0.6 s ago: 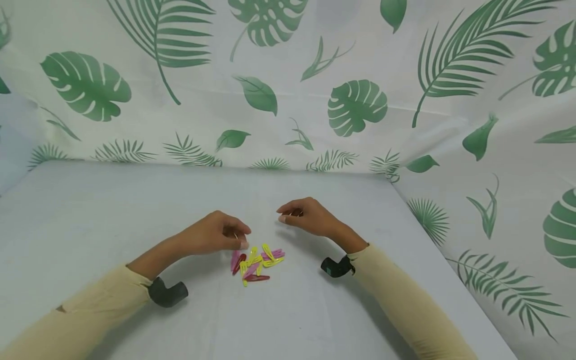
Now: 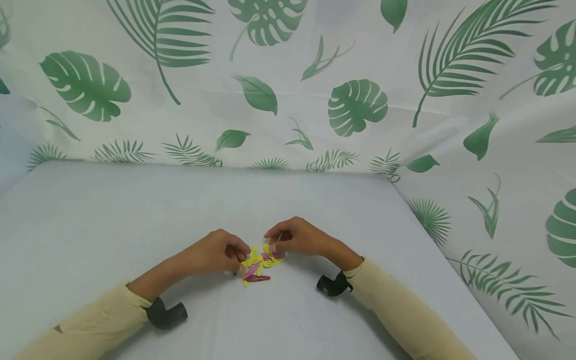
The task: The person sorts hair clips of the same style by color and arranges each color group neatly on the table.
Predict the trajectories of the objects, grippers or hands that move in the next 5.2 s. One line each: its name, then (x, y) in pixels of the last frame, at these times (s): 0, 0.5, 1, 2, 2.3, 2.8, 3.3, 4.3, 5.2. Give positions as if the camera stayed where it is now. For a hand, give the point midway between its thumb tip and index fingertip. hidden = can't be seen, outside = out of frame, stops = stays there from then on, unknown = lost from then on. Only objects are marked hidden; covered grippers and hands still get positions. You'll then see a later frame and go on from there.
yellow hair clip: (254, 255) (254, 255) (252, 256) (245, 224) (246, 211) (249, 200) stops
yellow hair clip: (267, 250) (265, 249) (260, 252) (265, 236) (269, 228) (270, 213) (267, 196) (260, 198) (260, 198)
left hand: (256, 262) (255, 268) (257, 256) (259, 218) (259, 206) (262, 194) (261, 190) (259, 193) (261, 197)
right hand: (278, 242) (277, 249) (275, 250) (275, 236) (277, 226) (277, 208) (275, 191) (271, 194) (270, 191)

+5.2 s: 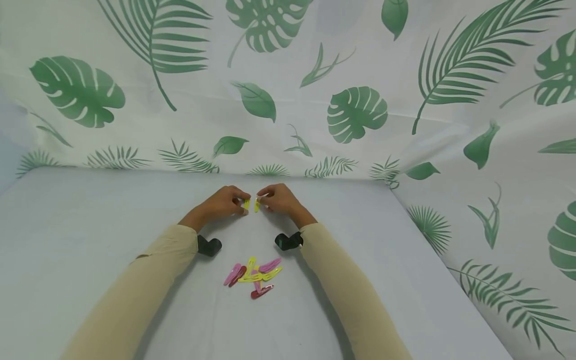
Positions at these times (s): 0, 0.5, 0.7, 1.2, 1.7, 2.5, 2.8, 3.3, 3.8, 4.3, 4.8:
yellow hair clip: (251, 265) (251, 265) (251, 265) (251, 265) (251, 265) (246, 268) (246, 266) (250, 263) (255, 260) (258, 252) (258, 241)
right hand: (268, 198) (269, 202) (268, 208) (271, 229) (264, 252) (252, 270) (253, 270) (256, 258) (258, 253) (262, 244) (264, 231)

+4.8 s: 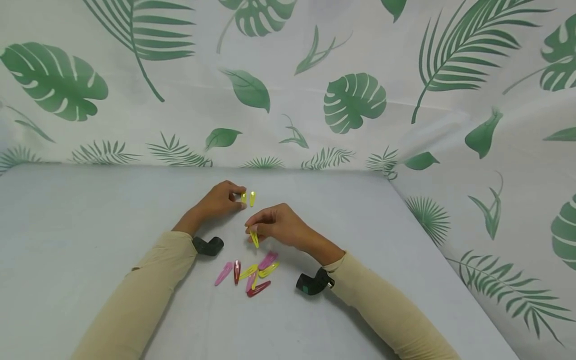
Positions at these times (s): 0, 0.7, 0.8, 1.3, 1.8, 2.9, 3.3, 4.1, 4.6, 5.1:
yellow hair clip: (254, 237) (260, 212) (261, 210) (262, 203) stops
right hand: (260, 227) (264, 204) (266, 201) (270, 195) (271, 193) (273, 188) (272, 193) (259, 229) (257, 252) (258, 269)

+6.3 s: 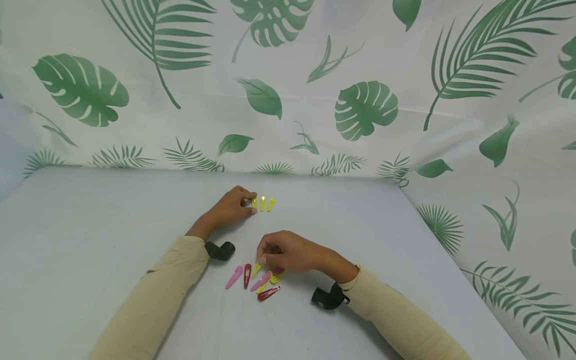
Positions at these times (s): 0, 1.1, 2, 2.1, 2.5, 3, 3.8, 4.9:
yellow hair clip: (256, 269) (272, 241) (280, 221) (281, 217) (281, 208) stops
right hand: (271, 261) (276, 235) (287, 214) (287, 210) (288, 201) (288, 198) (288, 199) (293, 193)

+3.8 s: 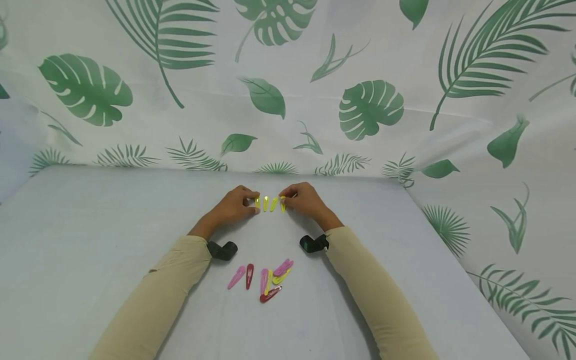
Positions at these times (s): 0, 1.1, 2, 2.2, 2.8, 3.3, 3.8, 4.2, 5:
yellow hair clip: (269, 282) (269, 282) (269, 282) (269, 282) (269, 282) (270, 282) (269, 280) (269, 276) (278, 239)
right hand: (291, 199) (296, 193) (283, 238) (281, 248) (279, 262) (271, 277) (276, 277) (275, 271) (284, 233)

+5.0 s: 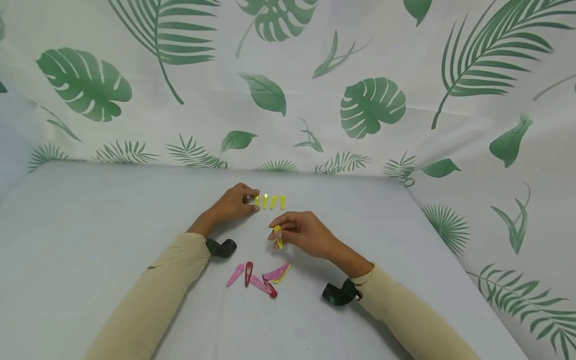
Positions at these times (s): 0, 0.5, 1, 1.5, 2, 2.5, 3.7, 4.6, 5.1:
yellow hair clip: (278, 237) (286, 222) (291, 214) (292, 208) (291, 202) stops
right hand: (284, 231) (291, 218) (295, 209) (299, 202) (299, 197) (299, 198) (300, 211) (294, 245) (290, 267)

